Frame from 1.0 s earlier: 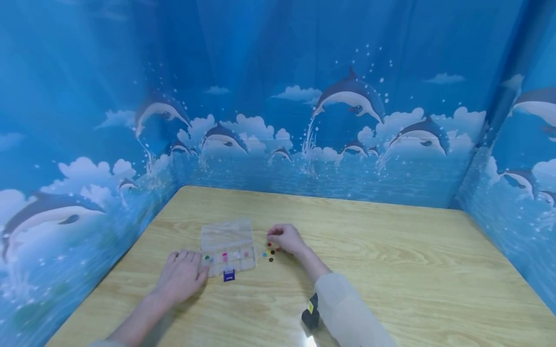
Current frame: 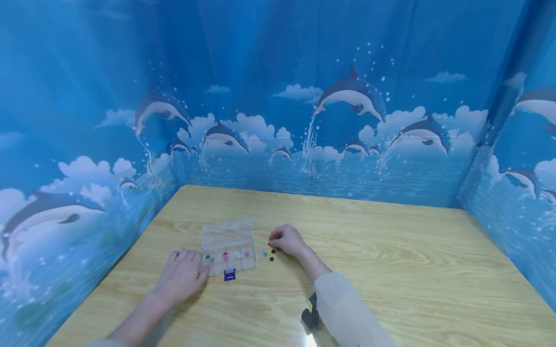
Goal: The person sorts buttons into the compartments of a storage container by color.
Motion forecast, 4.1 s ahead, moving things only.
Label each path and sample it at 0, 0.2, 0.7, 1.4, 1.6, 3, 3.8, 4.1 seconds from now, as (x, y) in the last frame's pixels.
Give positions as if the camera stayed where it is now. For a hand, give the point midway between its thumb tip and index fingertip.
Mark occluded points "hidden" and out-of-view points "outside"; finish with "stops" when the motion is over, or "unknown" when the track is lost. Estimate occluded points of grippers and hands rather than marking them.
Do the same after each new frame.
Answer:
red button: (269, 244) (269, 244) (269, 243) (270, 241) (269, 238) (255, 237) (246, 250) (246, 250)
right hand: (268, 243) (268, 243) (268, 244) (270, 243) (270, 240) (255, 239) (248, 242) (250, 241)

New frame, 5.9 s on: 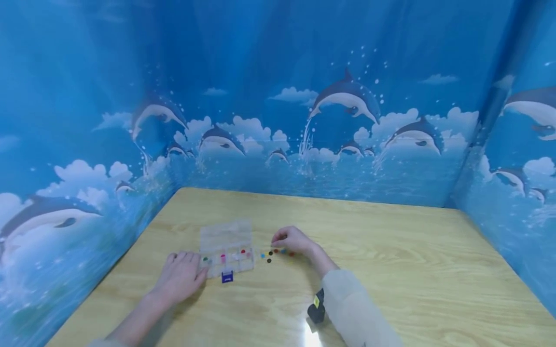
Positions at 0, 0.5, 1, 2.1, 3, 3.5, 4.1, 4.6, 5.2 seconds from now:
orange button: (276, 251) (276, 251) (276, 251) (276, 249) (270, 237) (258, 239) (250, 258) stops
right hand: (272, 244) (272, 245) (272, 245) (274, 247) (269, 235) (258, 238) (257, 240) (279, 235) (289, 247)

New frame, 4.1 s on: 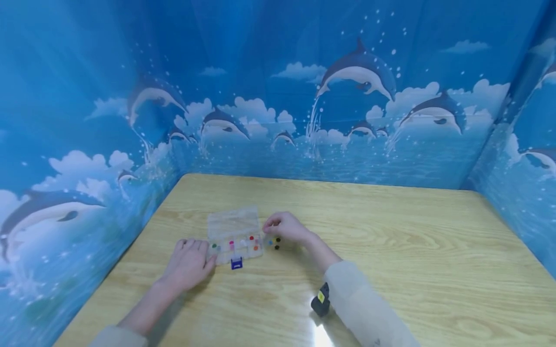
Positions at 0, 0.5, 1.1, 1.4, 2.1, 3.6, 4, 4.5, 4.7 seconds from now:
orange button: (299, 242) (299, 242) (299, 242) (298, 241) (299, 241) (293, 230) (286, 229) (276, 232) (270, 233)
right hand: (263, 230) (286, 224) (296, 236) (296, 239) (298, 241) (293, 229) (286, 229) (277, 232) (271, 234)

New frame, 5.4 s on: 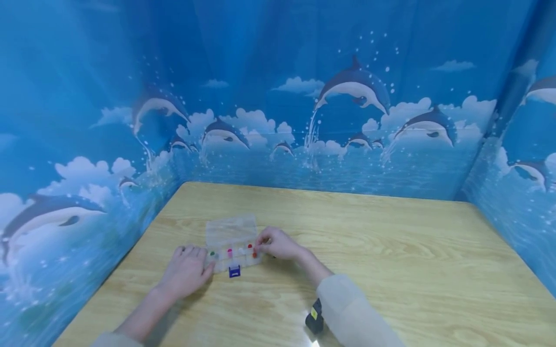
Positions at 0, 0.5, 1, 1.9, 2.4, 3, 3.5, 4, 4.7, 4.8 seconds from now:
right hand: (255, 249) (265, 238) (275, 238) (270, 242) (270, 246) (270, 249) (272, 250) (275, 244) (273, 237) (272, 237)

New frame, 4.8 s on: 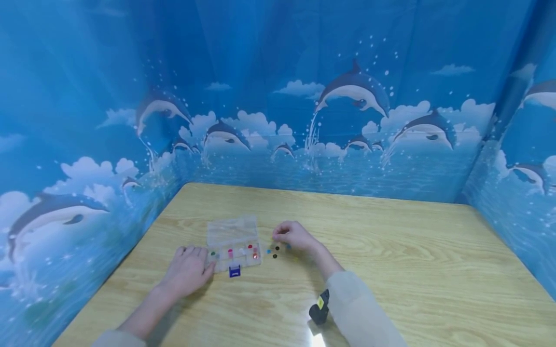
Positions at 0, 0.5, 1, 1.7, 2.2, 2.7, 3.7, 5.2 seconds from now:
yellow button: (273, 239) (267, 239) (258, 243) (249, 245) (244, 247) (243, 252) (244, 258) (244, 258)
right hand: (272, 238) (266, 240) (257, 243) (249, 244) (242, 247) (241, 250) (274, 231) (292, 251)

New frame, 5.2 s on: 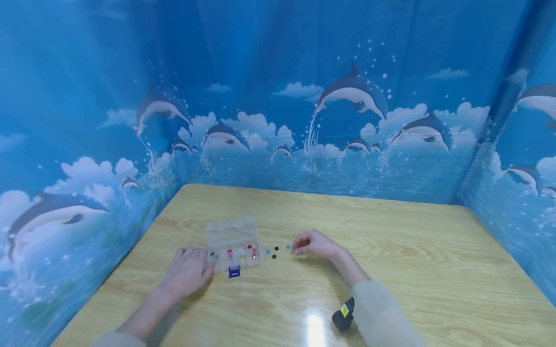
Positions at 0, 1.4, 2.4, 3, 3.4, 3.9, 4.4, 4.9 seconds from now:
yellow button: (293, 256) (294, 257) (293, 244) (286, 240) (274, 242) (259, 242) (248, 246) (244, 251)
right hand: (292, 251) (293, 258) (294, 244) (285, 239) (272, 241) (259, 241) (248, 247) (242, 251)

